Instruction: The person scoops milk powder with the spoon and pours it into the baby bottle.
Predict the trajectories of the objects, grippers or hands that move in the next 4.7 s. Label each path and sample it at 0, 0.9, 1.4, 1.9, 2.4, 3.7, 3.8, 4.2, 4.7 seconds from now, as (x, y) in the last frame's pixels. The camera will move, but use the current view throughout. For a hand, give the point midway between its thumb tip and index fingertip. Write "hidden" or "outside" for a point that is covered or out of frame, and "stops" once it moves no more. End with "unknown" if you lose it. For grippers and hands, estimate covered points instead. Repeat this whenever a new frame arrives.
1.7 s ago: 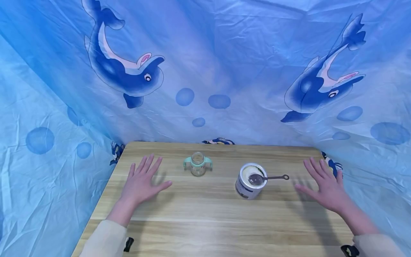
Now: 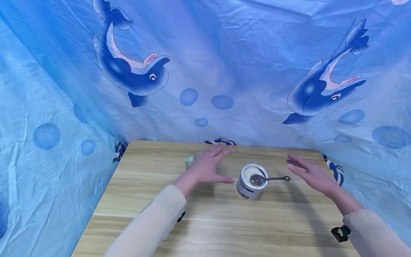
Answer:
metal spoon: (268, 179) (268, 179) (269, 179) (269, 179) (269, 179) (271, 175) (272, 173) stops
left hand: (229, 164) (239, 174) (240, 176) (242, 178) (245, 178) stops
right hand: (287, 161) (284, 171) (281, 174) (278, 178) (278, 180) (282, 176) (283, 174) (284, 171) (280, 174)

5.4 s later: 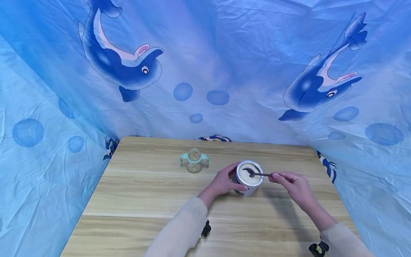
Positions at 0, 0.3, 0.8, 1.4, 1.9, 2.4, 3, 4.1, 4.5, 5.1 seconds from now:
metal spoon: (261, 174) (261, 176) (259, 179) (262, 177) (262, 175) (262, 174) (261, 173) (262, 174) (264, 170) (258, 156)
right hand: (270, 177) (269, 177) (267, 180) (270, 178) (270, 177) (270, 177) (269, 176) (270, 178) (272, 174) (268, 159)

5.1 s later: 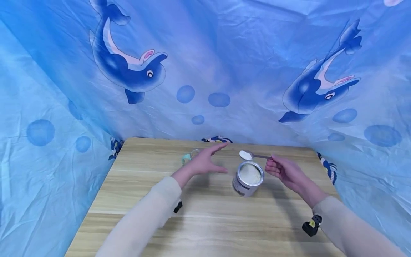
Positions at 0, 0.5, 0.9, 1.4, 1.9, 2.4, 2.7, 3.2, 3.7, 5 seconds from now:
metal spoon: (258, 156) (245, 150) (234, 146) (226, 145) (218, 143) (214, 144) (213, 145) (212, 146) stops
left hand: (225, 157) (206, 151) (193, 149) (190, 151) (191, 154) (192, 157) stops
right hand: (268, 159) (254, 151) (244, 148) (235, 145) (226, 142) (221, 142) (220, 144) (218, 145) (217, 144) (214, 145)

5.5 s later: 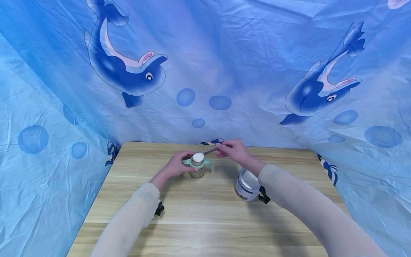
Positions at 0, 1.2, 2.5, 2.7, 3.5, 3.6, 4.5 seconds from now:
metal spoon: (209, 151) (207, 155) (208, 155) (208, 155) (209, 149) (211, 150) (230, 141)
left hand: (193, 163) (193, 163) (193, 164) (193, 164) (193, 164) (193, 164) (197, 150)
right hand: (213, 149) (207, 154) (209, 156) (210, 155) (213, 148) (215, 147) (239, 139)

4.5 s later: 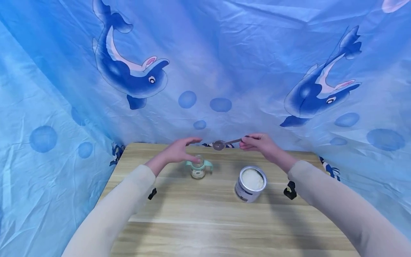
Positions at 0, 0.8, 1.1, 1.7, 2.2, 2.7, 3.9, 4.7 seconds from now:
metal spoon: (230, 142) (260, 152) (263, 156) (267, 166) (268, 172) (269, 176) (269, 176) (262, 177)
left hand: (197, 151) (223, 156) (231, 162) (239, 175) (240, 179) (242, 181) (246, 181) (246, 181)
right hand: (239, 141) (271, 153) (274, 159) (279, 168) (280, 174) (280, 177) (279, 179) (269, 180)

